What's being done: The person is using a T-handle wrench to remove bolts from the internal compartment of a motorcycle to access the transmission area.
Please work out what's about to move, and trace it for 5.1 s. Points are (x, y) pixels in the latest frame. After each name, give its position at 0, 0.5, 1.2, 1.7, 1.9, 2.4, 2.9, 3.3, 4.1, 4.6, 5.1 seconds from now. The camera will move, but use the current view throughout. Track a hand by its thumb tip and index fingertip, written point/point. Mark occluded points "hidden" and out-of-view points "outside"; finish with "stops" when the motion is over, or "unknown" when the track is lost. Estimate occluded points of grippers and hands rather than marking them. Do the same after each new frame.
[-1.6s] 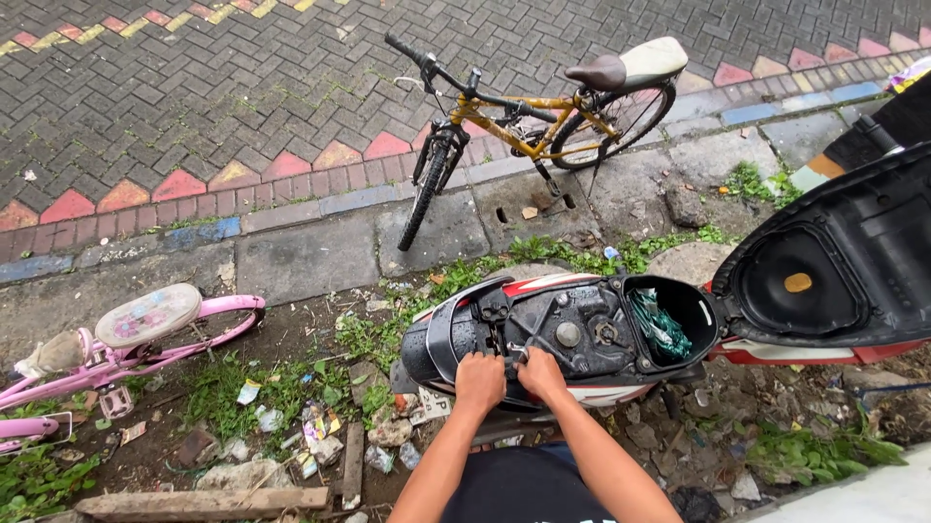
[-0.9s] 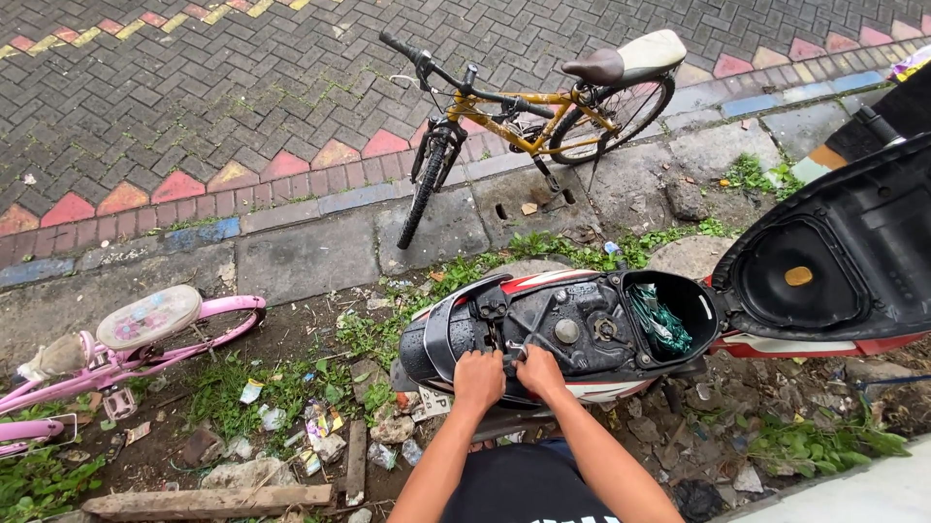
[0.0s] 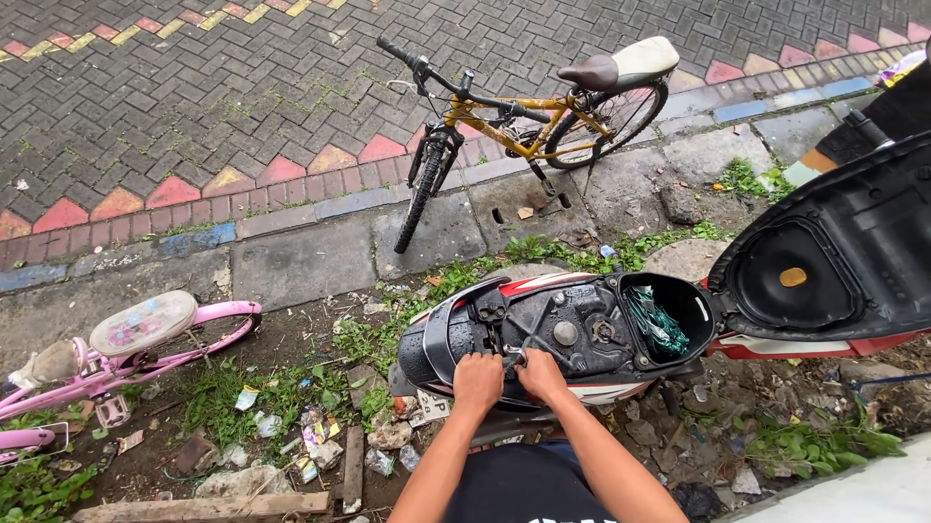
silver ring wrench: (535, 370) (534, 373) (558, 388) (565, 369) (564, 357) (548, 397) (551, 386) (548, 389) (547, 390) (569, 364) (548, 384)

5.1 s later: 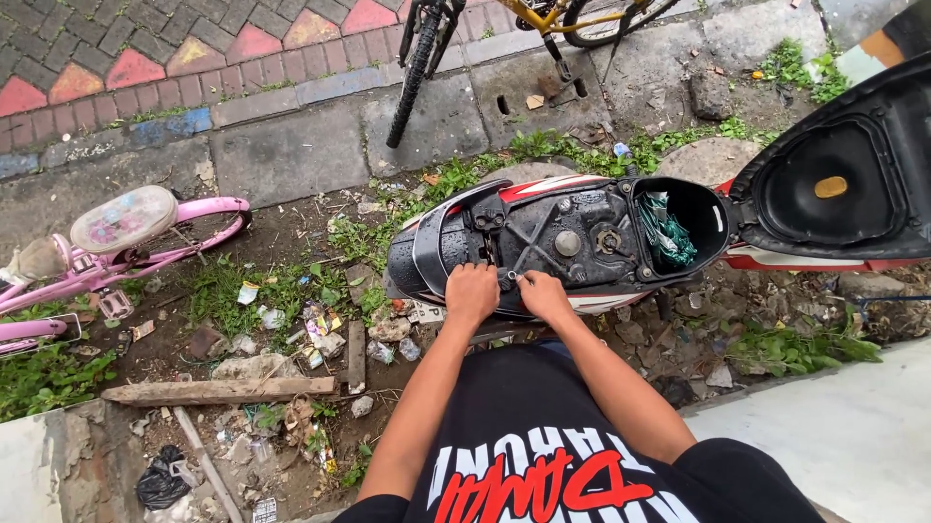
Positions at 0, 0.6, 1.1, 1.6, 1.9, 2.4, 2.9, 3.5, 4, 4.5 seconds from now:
silver ring wrench: (545, 298) (564, 290) (567, 262) (548, 290) (543, 292) (553, 246) (556, 273) stops
left hand: (494, 283)/(489, 279) (495, 281)/(491, 278) (495, 281)/(490, 277) (496, 282)/(490, 277) (500, 279)/(494, 269) (515, 279)/(505, 270) (516, 278)/(514, 274) (511, 281)/(508, 270) stops

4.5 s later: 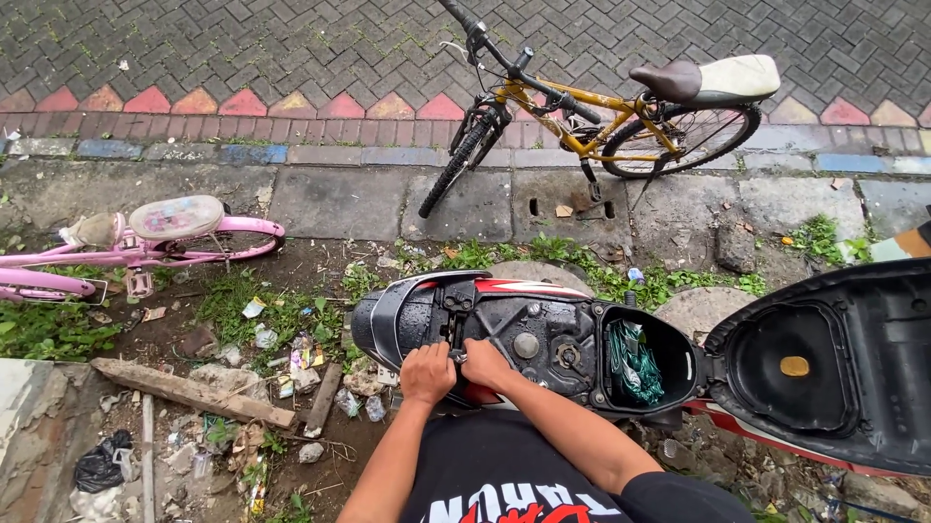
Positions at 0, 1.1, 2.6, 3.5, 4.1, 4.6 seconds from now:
silver ring wrench: (493, 368) (493, 371) (479, 385) (492, 382) (491, 375) (489, 372)

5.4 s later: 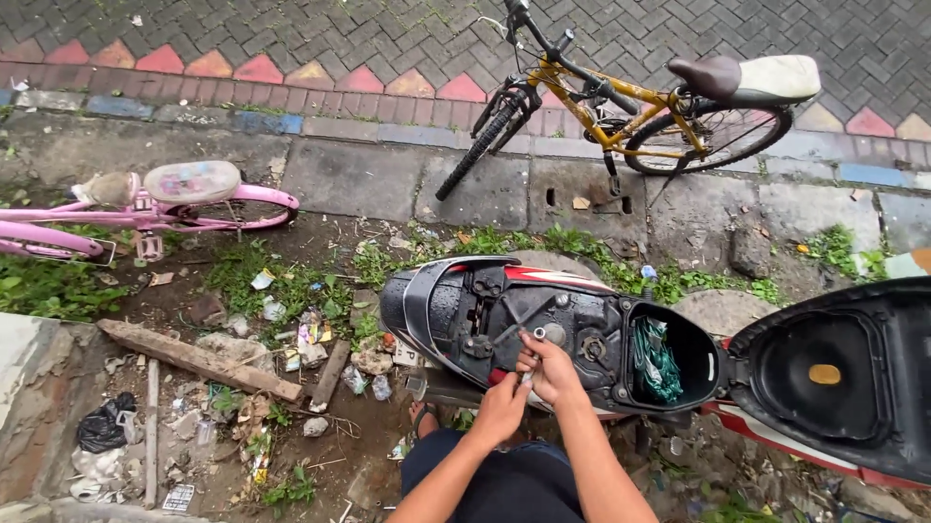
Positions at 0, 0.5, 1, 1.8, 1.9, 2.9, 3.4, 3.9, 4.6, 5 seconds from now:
silver ring wrench: (529, 368) (496, 353) (514, 347) (519, 364) (518, 366) (532, 351) (549, 353) (544, 359) (548, 360) (531, 375)
left hand: (529, 382)/(522, 396) (496, 344)/(509, 348) (513, 337)/(521, 345) (477, 330)/(465, 314) (479, 329)/(467, 310) (482, 349)/(501, 333) (494, 345)/(489, 342) stops
right hand: (525, 337)/(520, 336) (515, 361)/(506, 355) (534, 365)/(525, 372) (538, 380)/(536, 393) (536, 382)/(535, 392) (549, 354)/(555, 364) (567, 366)/(573, 386) (565, 369)/(572, 386) (566, 370)/(570, 389) (549, 385)/(554, 403)

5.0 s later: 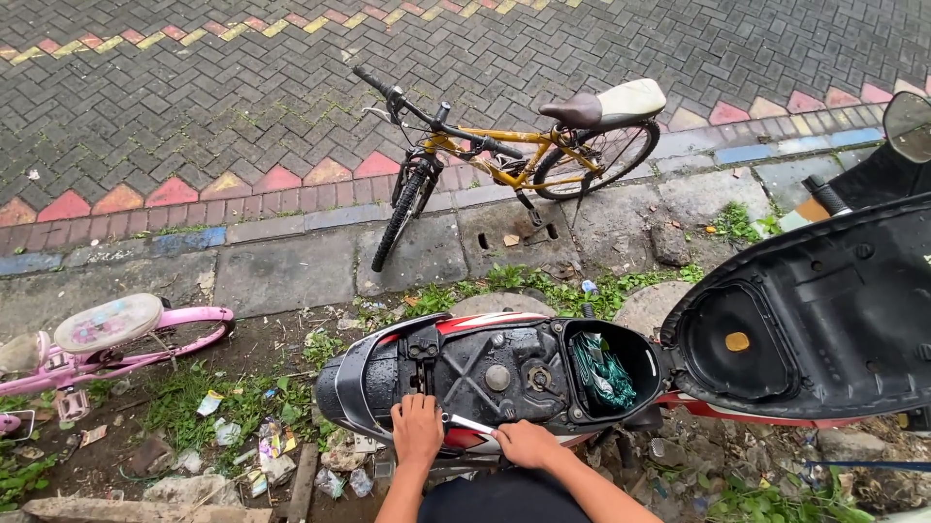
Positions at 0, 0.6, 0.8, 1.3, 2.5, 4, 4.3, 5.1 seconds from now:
silver ring wrench: (476, 427) (481, 417) (477, 417) (467, 419) (487, 421) (490, 416) (489, 419) (488, 404)
right hand: (493, 432)/(504, 448) (497, 424)/(509, 445) (493, 424)/(505, 446) (486, 424)/(497, 444) (505, 425)/(521, 440) (507, 424)/(521, 441) (505, 426)/(521, 444) (504, 413)/(519, 432)

